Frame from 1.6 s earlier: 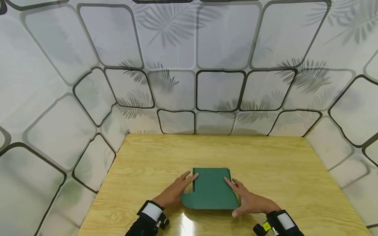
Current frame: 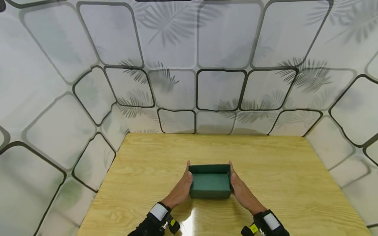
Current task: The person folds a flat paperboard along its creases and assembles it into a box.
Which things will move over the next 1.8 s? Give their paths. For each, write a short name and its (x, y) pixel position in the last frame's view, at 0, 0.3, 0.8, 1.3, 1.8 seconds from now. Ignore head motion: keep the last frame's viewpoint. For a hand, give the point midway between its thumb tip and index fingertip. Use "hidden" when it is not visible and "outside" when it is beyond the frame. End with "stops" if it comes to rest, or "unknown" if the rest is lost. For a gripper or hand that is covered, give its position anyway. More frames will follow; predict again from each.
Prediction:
left hand: (191, 167) (191, 168) (195, 172) (194, 178) (194, 176)
right hand: (229, 168) (229, 169) (228, 170) (227, 177) (225, 183)

